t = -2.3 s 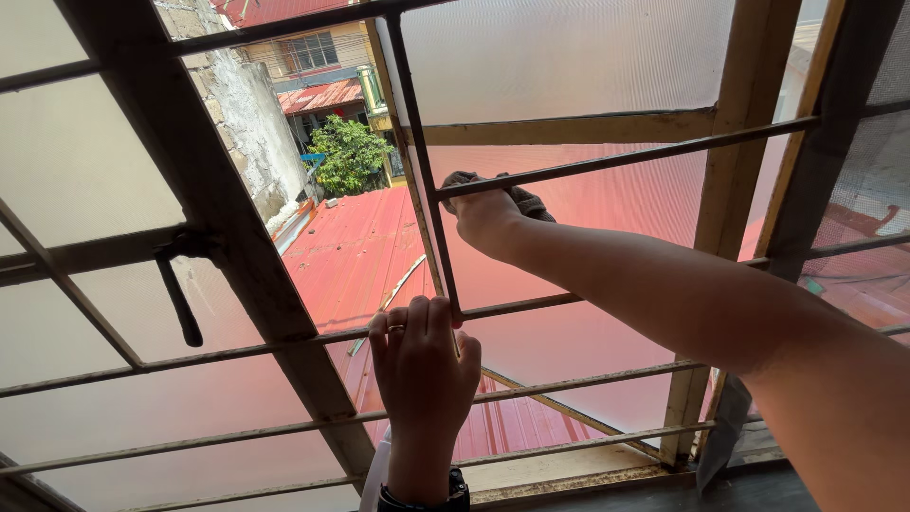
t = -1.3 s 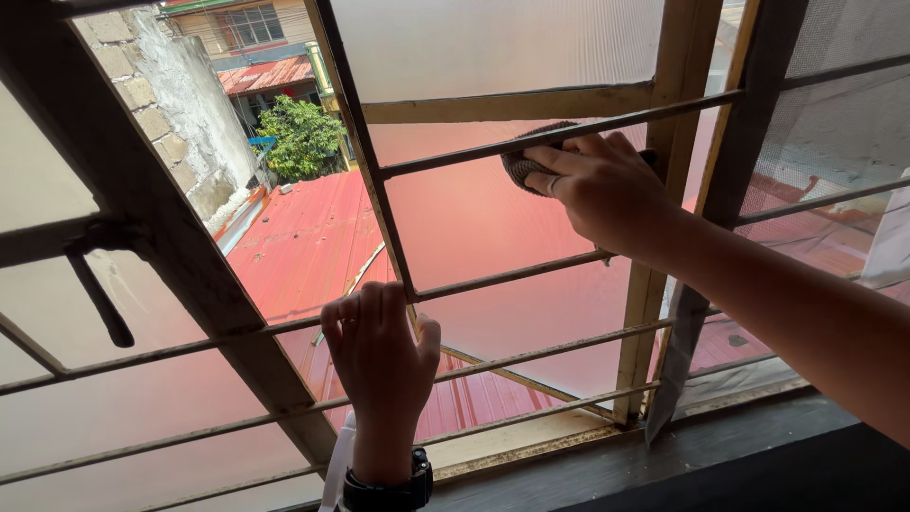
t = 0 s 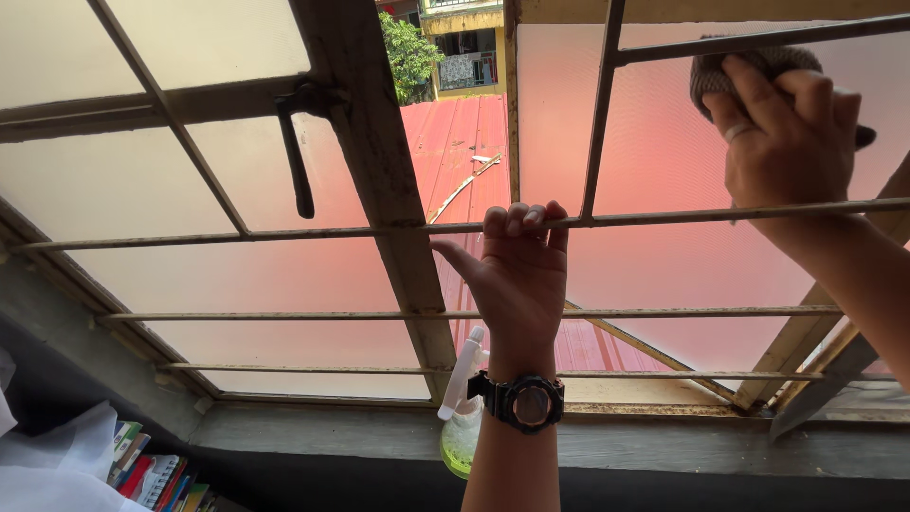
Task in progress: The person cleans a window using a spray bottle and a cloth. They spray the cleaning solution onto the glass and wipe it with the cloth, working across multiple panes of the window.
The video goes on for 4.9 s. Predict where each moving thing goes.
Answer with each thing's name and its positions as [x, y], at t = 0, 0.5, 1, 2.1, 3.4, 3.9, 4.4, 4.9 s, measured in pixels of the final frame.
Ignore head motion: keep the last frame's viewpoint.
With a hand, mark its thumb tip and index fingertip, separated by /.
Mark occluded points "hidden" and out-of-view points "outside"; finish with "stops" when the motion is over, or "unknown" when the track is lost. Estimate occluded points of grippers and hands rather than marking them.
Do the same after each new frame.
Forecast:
dark gray cloth: [754, 78] [610, 147] [623, 68] [583, 174] [666, 111] [744, 68] [831, 82] [837, 106]
right hand: [717, 124]/[716, 104] [594, 175]/[575, 156] [589, 99]/[592, 59] [578, 215]/[560, 178] [649, 146]/[627, 119] [700, 132]/[712, 63] [756, 150]/[797, 66] [761, 158]/[832, 79]

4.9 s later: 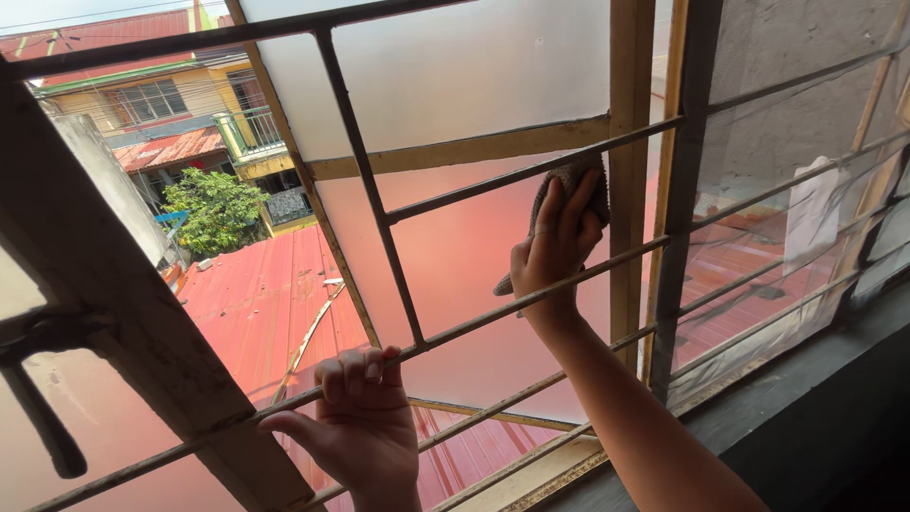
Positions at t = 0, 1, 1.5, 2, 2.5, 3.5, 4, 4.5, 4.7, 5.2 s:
dark gray cloth: [572, 199] [480, 233] [421, 274] [391, 284] [381, 251] [488, 278] [591, 426] [501, 311] [478, 333] [510, 282]
left hand: [256, 427]/[341, 398] [385, 394]/[395, 363] [447, 392]/[445, 434] [450, 397]/[448, 437] [449, 399]/[448, 440] [451, 397]/[450, 437] stops
right hand: [546, 244]/[560, 184] [486, 262]/[462, 250] [423, 302]/[409, 291] [377, 305]/[368, 296] [381, 273]/[361, 255] [497, 304]/[475, 302] [606, 465]/[576, 449] [505, 340]/[480, 314] [481, 364]/[461, 344] [505, 315]/[493, 282]

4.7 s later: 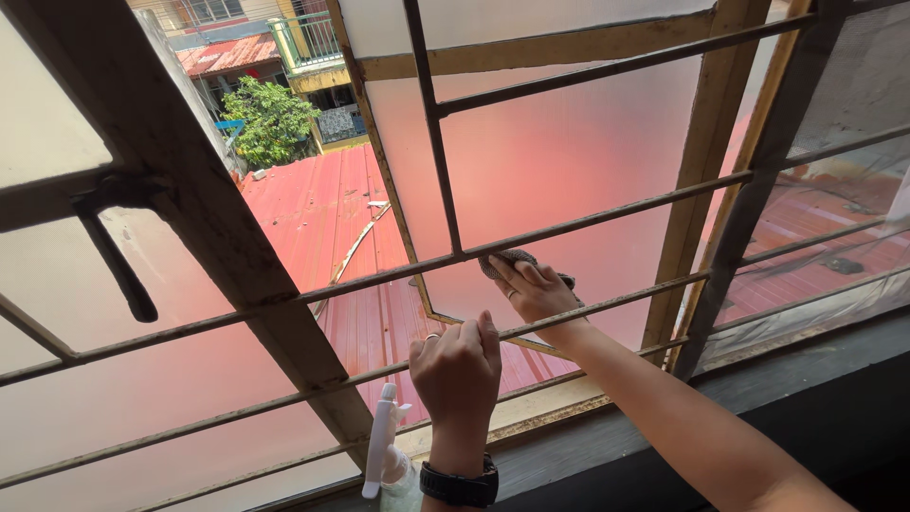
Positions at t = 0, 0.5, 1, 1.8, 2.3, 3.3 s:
dark gray cloth: [515, 266] [557, 216] [441, 234] [532, 324] [605, 314] [622, 290]
right hand: [514, 296]/[496, 274] [546, 250]/[538, 214] [437, 253]/[422, 233] [538, 345]/[518, 342] [622, 361]/[595, 344] [607, 320]/[608, 299]

